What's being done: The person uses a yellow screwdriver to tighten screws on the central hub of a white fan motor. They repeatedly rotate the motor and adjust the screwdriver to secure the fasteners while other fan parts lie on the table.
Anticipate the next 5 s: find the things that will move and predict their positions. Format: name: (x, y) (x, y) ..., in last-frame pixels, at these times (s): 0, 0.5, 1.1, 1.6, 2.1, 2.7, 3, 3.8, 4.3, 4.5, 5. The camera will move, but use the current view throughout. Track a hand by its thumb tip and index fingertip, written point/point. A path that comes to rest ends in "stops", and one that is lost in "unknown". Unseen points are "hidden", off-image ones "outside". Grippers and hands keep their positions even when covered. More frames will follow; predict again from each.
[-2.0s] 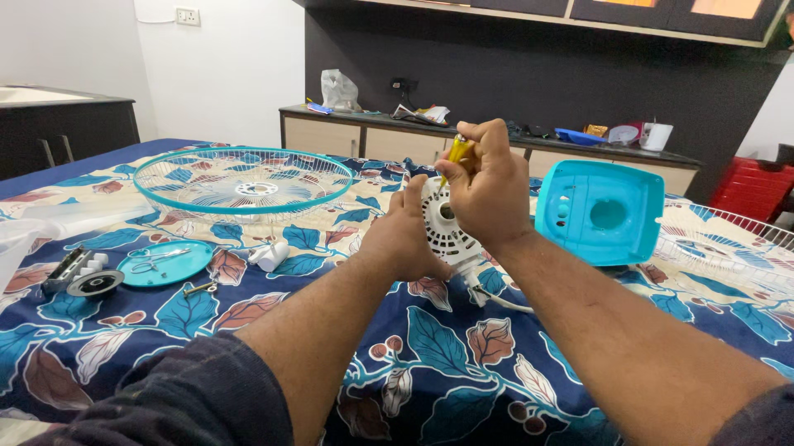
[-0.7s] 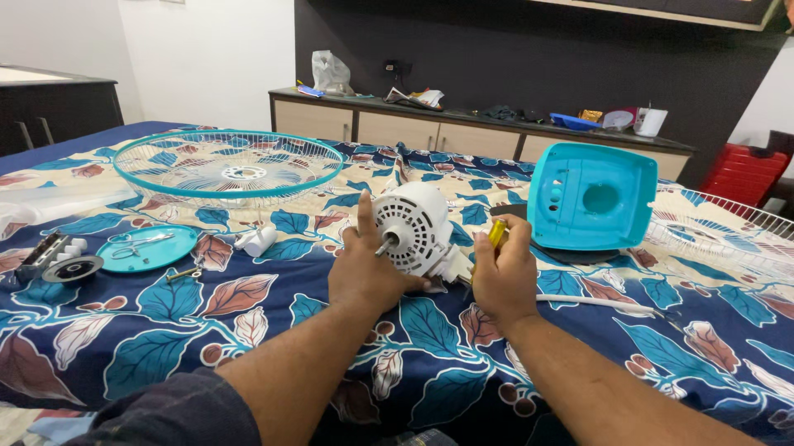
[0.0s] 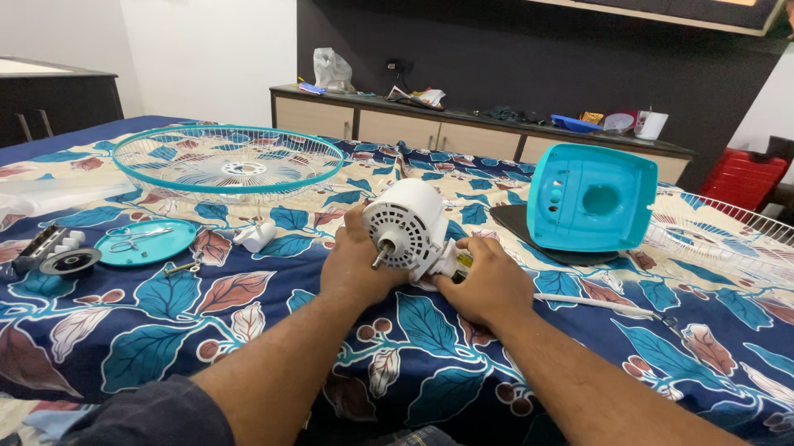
yellow screwdriver: (464, 260) (461, 263) (469, 257) (482, 253) (483, 253) (478, 254) (478, 253) (511, 240) (519, 243) (500, 257) (471, 249)
left hand: (411, 279)/(359, 203) (387, 271)/(362, 206) (386, 255)/(369, 222) (372, 187)/(374, 180) (367, 197)/(367, 195) (362, 179)/(359, 203) (363, 185)/(356, 193) (363, 225)/(355, 228) (382, 251)/(363, 248) (386, 240)/(364, 246) (396, 244)/(375, 239)
right hand: (436, 280)/(463, 246) (432, 284)/(459, 251) (445, 276)/(458, 243) (459, 282)/(469, 242) (458, 272)/(463, 235) (458, 258)/(463, 236) (457, 258)/(465, 238) (485, 223)/(496, 234) (522, 220)/(501, 219) (488, 236)/(481, 244) (460, 238)/(457, 240)

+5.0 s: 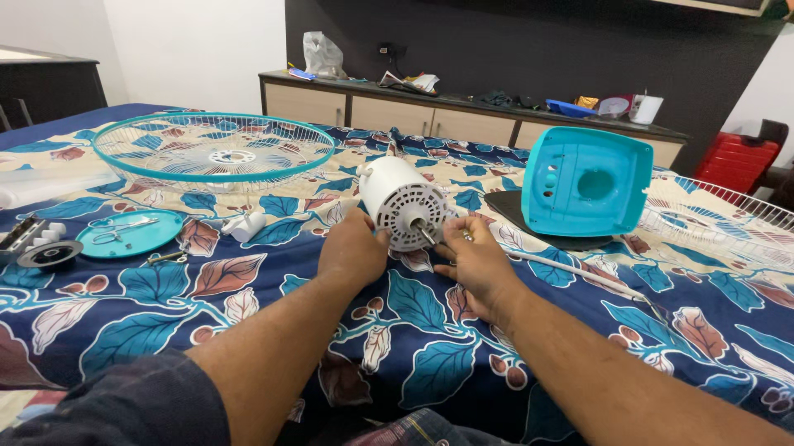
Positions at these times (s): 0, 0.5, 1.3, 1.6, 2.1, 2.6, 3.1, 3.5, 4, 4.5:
yellow screwdriver: (464, 235) (409, 238) (415, 246) (415, 246) (423, 247) (418, 235) (409, 235) (417, 241) (420, 258) (414, 244)
left hand: (388, 230)/(366, 225) (380, 221)/(375, 231) (403, 236)/(395, 244) (403, 236)/(396, 243) (388, 232)/(368, 204) (385, 249)/(371, 210) (391, 250)/(373, 216) (389, 255)/(374, 217) stops
right hand: (452, 224)/(450, 226) (410, 249)/(421, 247) (410, 257)/(425, 250) (411, 257)/(428, 246) (416, 255)/(429, 241) (416, 241)/(433, 239) (409, 237)/(400, 258) (424, 238)/(413, 247) (414, 242)/(411, 252) (424, 239)/(409, 253)

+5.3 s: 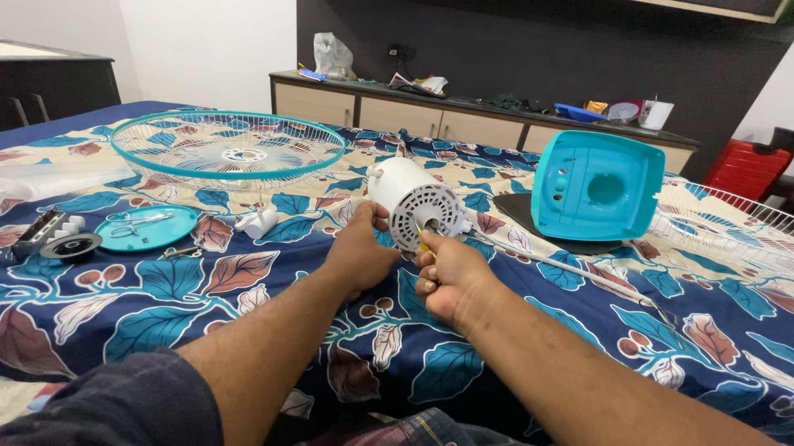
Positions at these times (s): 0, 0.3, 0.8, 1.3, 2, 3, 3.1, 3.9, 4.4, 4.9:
yellow screwdriver: (423, 242) (421, 239) (445, 245) (459, 249) (458, 247) (465, 248) (463, 237) (460, 233) (461, 235) (467, 239)
left hand: (397, 257)/(383, 218) (398, 255)/(383, 218) (392, 247)/(381, 221) (394, 246)/(383, 221) (396, 246)/(383, 221) (397, 246)/(388, 225) (397, 239)/(388, 225) (398, 232)/(385, 224) stops
right hand: (426, 233)/(425, 242) (428, 229)/(416, 240) (452, 235)/(434, 240) (459, 262)/(467, 257) (462, 252)/(460, 261) (463, 239)/(458, 255) (458, 247)/(461, 254) (467, 240)/(469, 255) (465, 246)/(473, 249) (467, 226)/(462, 249)

